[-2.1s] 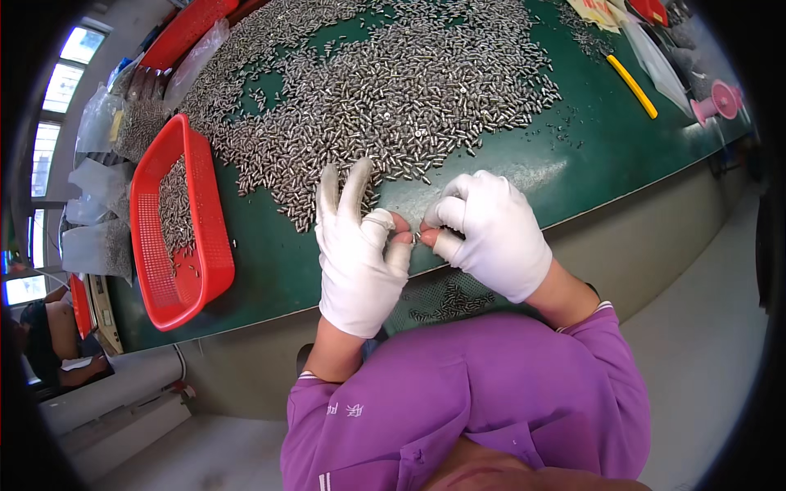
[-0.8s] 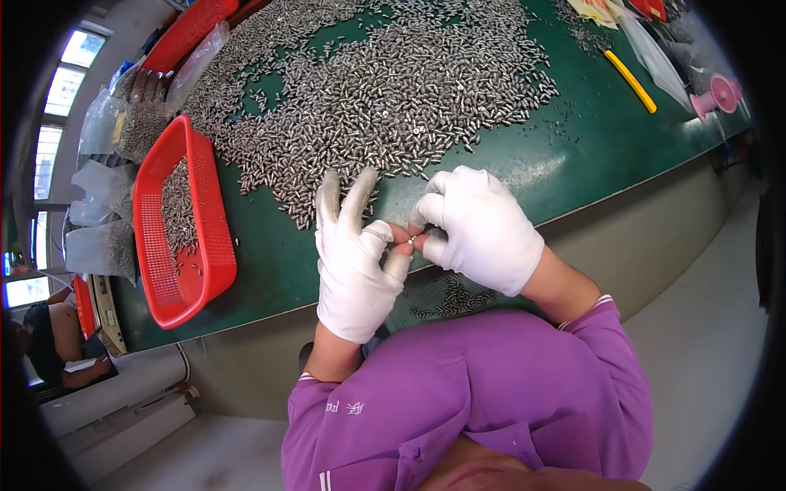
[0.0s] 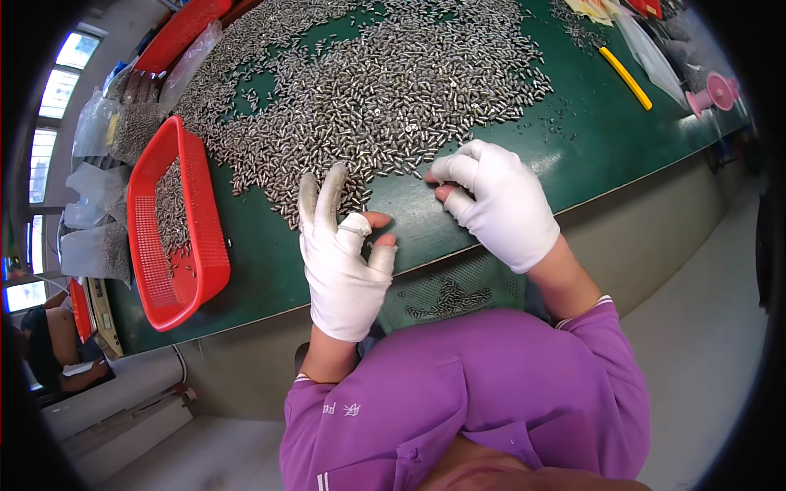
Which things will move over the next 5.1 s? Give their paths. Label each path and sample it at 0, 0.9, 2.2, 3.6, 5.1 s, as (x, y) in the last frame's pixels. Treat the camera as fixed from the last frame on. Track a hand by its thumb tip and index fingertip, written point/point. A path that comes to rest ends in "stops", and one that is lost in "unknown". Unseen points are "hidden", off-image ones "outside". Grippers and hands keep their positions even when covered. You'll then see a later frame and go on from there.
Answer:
green mesh basket: (447, 290) (455, 283) (482, 252) (460, 285) (458, 279)
left hand: (382, 236)/(375, 223) (372, 230)/(367, 216) (465, 296)/(462, 285) (422, 265)/(422, 253) (427, 270)/(420, 263)
right hand: (442, 189)/(438, 181) (499, 280)/(504, 278) (487, 271)/(475, 275) (486, 271)/(482, 269) (468, 308)/(468, 305)

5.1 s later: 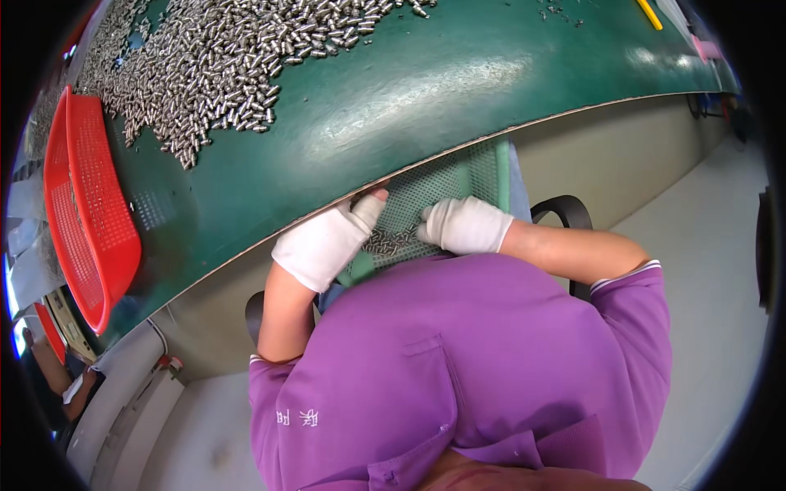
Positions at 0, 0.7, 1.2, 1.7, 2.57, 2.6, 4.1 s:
green mesh basket: (424, 203) (418, 206) (419, 204) (415, 201) (430, 181) (437, 177) (412, 214)
right hand: (437, 234)/(436, 229) (445, 238)/(437, 232) (451, 213)/(447, 204) (426, 230)/(421, 225) (400, 236)/(389, 230) (396, 233)/(385, 227) (462, 195)/(464, 193)

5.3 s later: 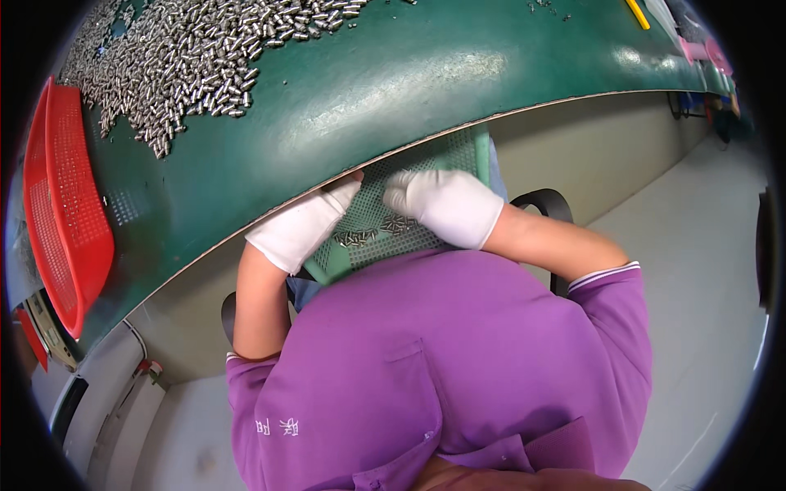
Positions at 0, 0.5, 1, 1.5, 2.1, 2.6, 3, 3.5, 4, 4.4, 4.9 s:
left hand: (356, 175)/(353, 168) (356, 173)/(352, 163) (351, 191)/(349, 172) (338, 369)/(334, 350) (242, 142)/(232, 128) (321, 104)/(317, 61) (276, 113)/(282, 76) (297, 106)/(284, 79) (280, 81)/(272, 64) (291, 106)/(279, 88) (290, 102)/(281, 89)
right hand: (408, 205)/(406, 200) (411, 223)/(397, 222) (450, 194)/(416, 196) (496, 213)/(479, 208) (440, 36)/(424, 20) (395, 49)/(384, 38) (374, 63)/(361, 43) (344, 75)/(345, 63) (336, 73)/(338, 53) (336, 80)/(342, 66) (330, 94)/(337, 72)

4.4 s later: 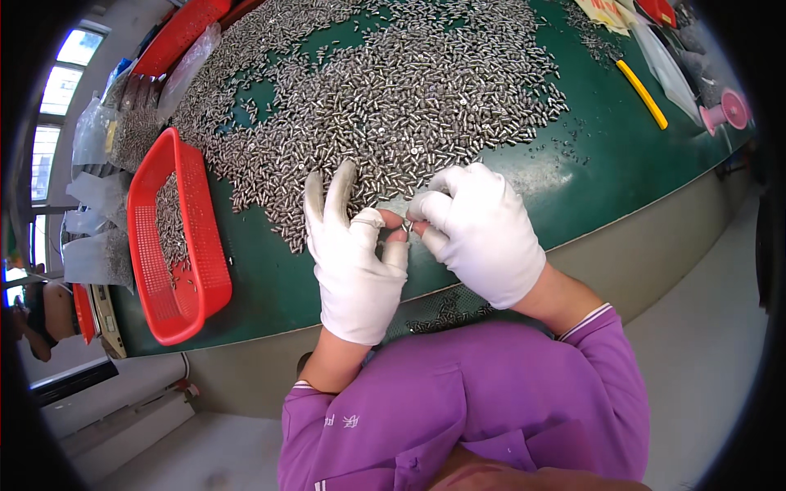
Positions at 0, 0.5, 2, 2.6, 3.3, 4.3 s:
left hand: (391, 232)/(386, 221) (392, 230)/(387, 223) (357, 244)/(349, 238) (368, 242)/(361, 232) (366, 241)/(358, 236) (380, 243)/(372, 237)
right hand: (424, 224)/(429, 216) (419, 232)/(425, 219) (452, 219)/(450, 204) (389, 227)/(389, 214) (395, 237)/(399, 222) (403, 240)/(405, 227)

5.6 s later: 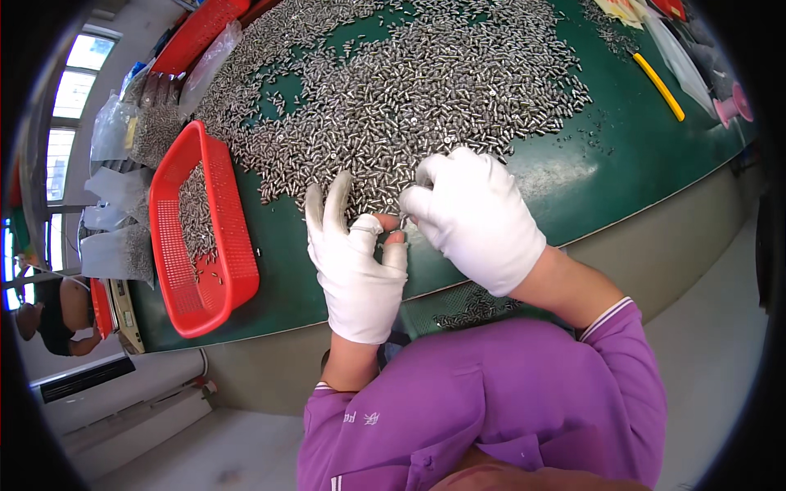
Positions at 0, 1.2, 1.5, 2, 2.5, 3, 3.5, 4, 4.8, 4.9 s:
small metal pin: hidden hidden hidden (405, 238) (415, 257) hidden hidden hidden hidden hidden
small metal pin: hidden hidden hidden hidden hidden hidden (411, 244) (411, 247) (432, 294) hidden
left hand: (387, 235)/(381, 227) (396, 242)/(397, 234) (386, 241)/(380, 237) (387, 243)/(381, 237) (397, 260)/(390, 255) (376, 233)/(372, 224) (393, 246)/(386, 237) (399, 250)/(387, 243) (413, 295)/(406, 289) (409, 288)/(400, 283)
right hand: (423, 213)/(429, 209) (435, 238)/(440, 230) (423, 238)/(433, 230) (420, 239)/(431, 232) (428, 255)/(439, 247) (410, 228)/(409, 215) (426, 245)/(431, 240) (425, 248)/(428, 232) (442, 297)/(450, 272) (436, 267)/(441, 248)

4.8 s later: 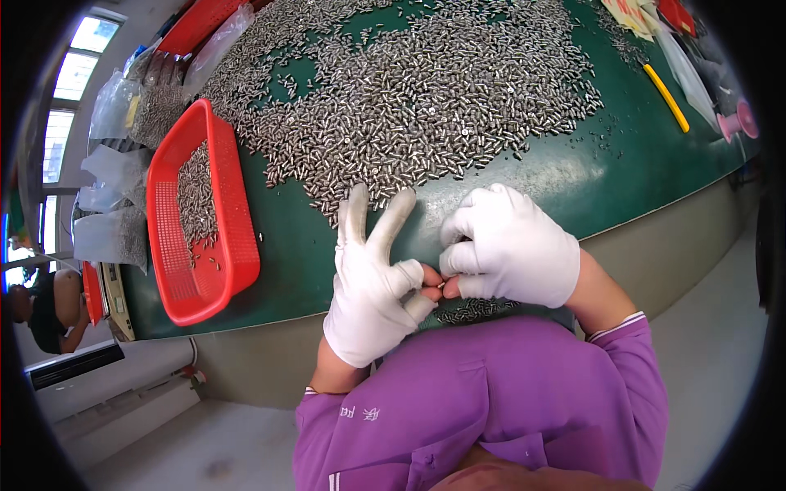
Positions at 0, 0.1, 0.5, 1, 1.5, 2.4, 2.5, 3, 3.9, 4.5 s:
left hand: (420, 287)/(415, 280) (417, 280)/(410, 273) (385, 220)/(378, 213) (377, 221)/(368, 216) (403, 249)/(396, 242) (406, 248)/(400, 241) (409, 249)/(399, 242) (410, 247)/(400, 241) (372, 242)/(360, 233) (422, 216)/(416, 207)
right hand: (452, 289)/(461, 264) (447, 258)/(453, 239) (418, 208)/(425, 205) (420, 215)/(422, 205) (443, 241)/(449, 238) (441, 242)/(442, 240) (444, 245)/(445, 243) (441, 237)/(449, 226) (506, 204)/(509, 190) (505, 191)/(496, 175)

